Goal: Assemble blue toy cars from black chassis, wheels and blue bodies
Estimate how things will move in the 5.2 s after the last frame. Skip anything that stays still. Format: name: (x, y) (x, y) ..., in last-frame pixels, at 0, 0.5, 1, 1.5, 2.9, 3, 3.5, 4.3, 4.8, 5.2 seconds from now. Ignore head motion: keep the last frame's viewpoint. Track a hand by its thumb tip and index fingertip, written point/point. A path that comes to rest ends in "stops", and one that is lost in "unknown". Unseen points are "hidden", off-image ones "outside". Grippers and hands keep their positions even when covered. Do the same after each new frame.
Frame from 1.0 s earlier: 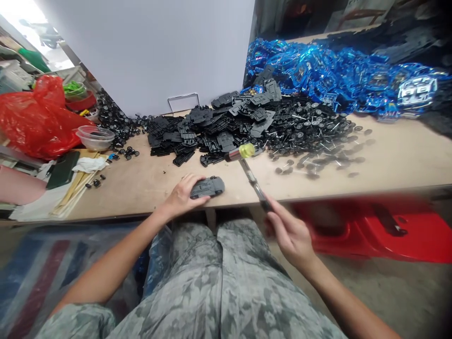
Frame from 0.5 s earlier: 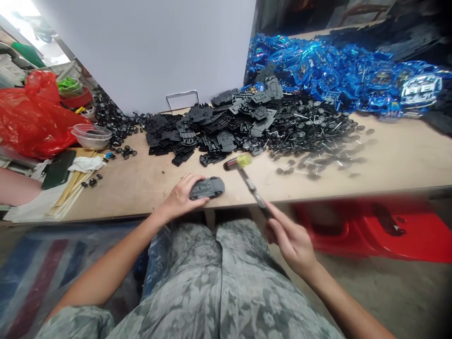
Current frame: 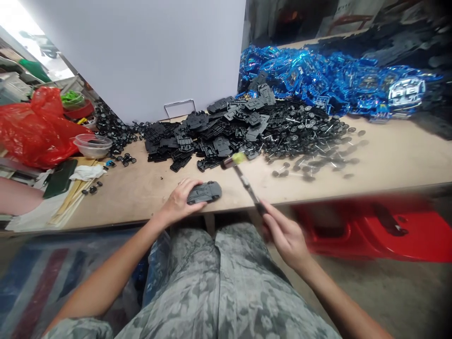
small mallet with yellow tip: (252, 195) (260, 180) stops
blue toy car with black underside: (205, 193) (220, 193) (218, 166) (243, 141) (183, 201) (180, 204) (96, 271) hidden hidden hidden
black car chassis: hidden hidden hidden hidden hidden hidden hidden (164, 192) (174, 180) (133, 191)
left hand: (205, 202)/(204, 184) (216, 199)/(222, 188) (231, 174)/(235, 160) (201, 159)/(230, 144) (153, 190)/(177, 174) (156, 192)/(180, 177) (97, 266)/(109, 255) (162, 189)/(173, 185) (168, 180)/(166, 174) (122, 196)/(125, 188)
right hand: (261, 217)/(253, 201) (266, 189)/(262, 175) (217, 200)/(217, 191) (234, 182)/(235, 173) (197, 230)/(188, 227) (194, 233)/(185, 230) (185, 154)/(189, 152) (189, 191)/(180, 186) (230, 140)/(225, 136) (133, 155)/(133, 156)

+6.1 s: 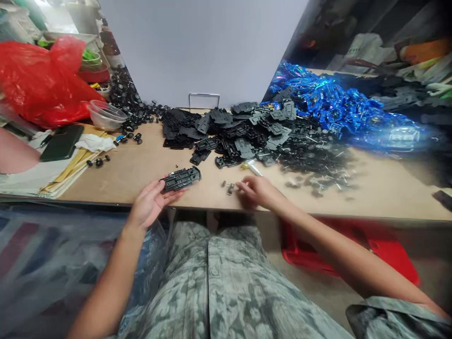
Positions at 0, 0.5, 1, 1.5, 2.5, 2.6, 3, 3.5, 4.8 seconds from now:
black car chassis: (180, 179) (195, 183) (213, 187) (214, 190) (223, 196) (227, 197) (228, 196) (218, 178) (239, 214)
small black wheeled gearbox: hidden hidden (212, 186) (212, 188) (211, 190) (215, 190) (214, 197) (213, 189) (242, 230)
left hand: (167, 181)/(172, 176) (183, 182)/(187, 177) (211, 188)/(217, 183) (215, 189)/(219, 187) (221, 196)/(219, 188) (222, 198)/(219, 191) (221, 196)/(221, 189) (219, 180)/(224, 171) (259, 198)/(256, 197)
right hand: (236, 183)/(239, 191) (234, 187)/(230, 188) (219, 186)/(213, 183) (221, 192)/(213, 186) (215, 195)/(228, 194) (215, 197)/(227, 196) (256, 184)/(255, 183) (300, 181)/(296, 183) (255, 210)/(255, 208)

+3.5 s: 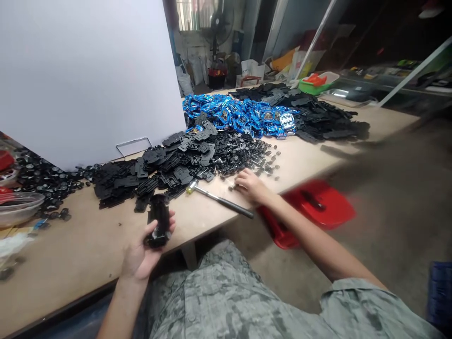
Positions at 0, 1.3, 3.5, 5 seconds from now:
black car chassis: (158, 221) (185, 250) (170, 223) (166, 244)
shiny blue car body: hidden hidden (230, 138) (170, 237)
small black wheeled gearbox: (156, 235) (186, 268) hidden hidden
left hand: (159, 224)/(163, 211) (190, 227)/(196, 223) (158, 210)/(170, 205) (154, 220)/(170, 215)
right hand: (236, 186)/(235, 188) (200, 236)/(202, 232) (240, 126)/(238, 130) (198, 255)/(176, 256)

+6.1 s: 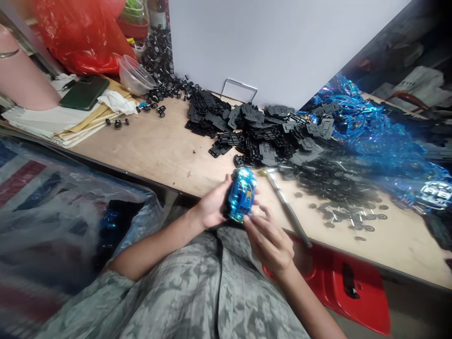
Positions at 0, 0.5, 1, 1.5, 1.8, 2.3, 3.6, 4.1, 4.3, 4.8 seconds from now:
shiny blue car body: (242, 195) (239, 195) (240, 195) (244, 207) (247, 210) (247, 208) (242, 206) (249, 207) (245, 207) (272, 196)
left hand: (228, 175)/(259, 190) (228, 174)/(260, 190) (232, 173)/(260, 188) (260, 198)/(261, 192) (269, 212)/(265, 196) (240, 183)/(263, 188) (236, 180)/(258, 185) (238, 182)/(252, 186) (237, 182)/(255, 184) (227, 177)/(251, 184)
right hand: (245, 228)/(244, 222) (246, 228)/(240, 223) (245, 226)/(240, 221) (235, 244)/(260, 179) (235, 241)/(252, 183) (239, 243)/(252, 184) (237, 239)/(242, 181) (241, 242)/(249, 180) (239, 241)/(244, 181) (261, 222)/(278, 171)

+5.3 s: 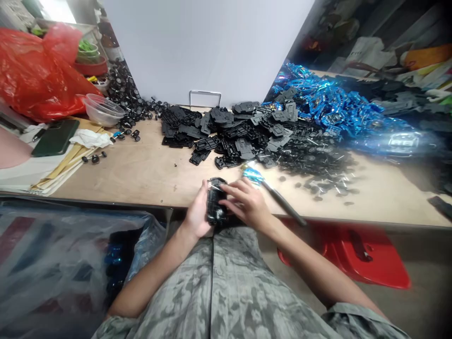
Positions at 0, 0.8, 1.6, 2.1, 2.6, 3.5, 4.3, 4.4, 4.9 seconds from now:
shiny blue car body: (253, 175) (253, 175) (251, 183) (228, 197) (225, 197) (229, 199) (234, 198) (234, 199) (229, 196)
small black wheeled gearbox: (218, 216) (220, 221) (212, 209) hidden hidden hidden hidden hidden hidden
left hand: (208, 180)/(228, 178) (208, 184)/(235, 188) (201, 179)/(225, 182) (210, 178)/(239, 181) (209, 178)/(239, 181) (225, 184)/(238, 191) (218, 181)/(249, 185) (219, 181)/(251, 185) (230, 185)/(245, 190)
right hand: (223, 200)/(219, 186) (237, 197)/(230, 190) (253, 205)/(244, 196) (238, 223)/(225, 223) (234, 225)/(221, 219) (234, 224)/(224, 224) (242, 226)/(229, 223) (243, 227)/(229, 224) (238, 231)/(231, 215)

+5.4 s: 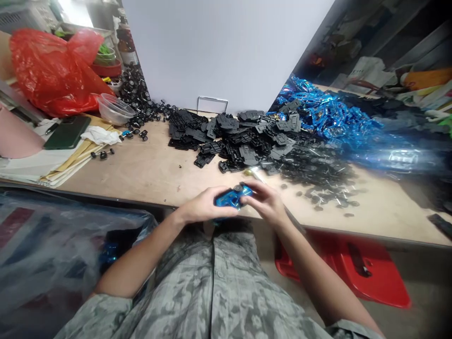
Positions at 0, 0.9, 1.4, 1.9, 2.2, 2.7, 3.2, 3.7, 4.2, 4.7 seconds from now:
black car chassis: hidden (230, 192) (227, 191) (226, 193) (231, 188) (225, 188) (222, 187) hidden hidden hidden
shiny blue car body: (232, 198) (242, 184) (238, 185) (237, 187) (251, 180) (257, 181) (235, 187) (228, 185) stops
left hand: (242, 212)/(243, 198) (225, 179)/(244, 177) (222, 178)/(243, 176) (222, 179)/(244, 179) (222, 176)/(243, 173) (222, 176)/(236, 177) (221, 172)/(233, 171) (218, 173)/(234, 172) (217, 177)/(237, 175) (216, 177)/(236, 174)
right hand: (241, 198)/(240, 183) (248, 208)/(238, 198) (241, 210)/(231, 200) (241, 213)/(228, 203) (259, 208)/(249, 198) (262, 205)/(256, 193) (242, 212)/(231, 201) (233, 209)/(219, 200) (232, 211)/(220, 203) (237, 211)/(223, 203)

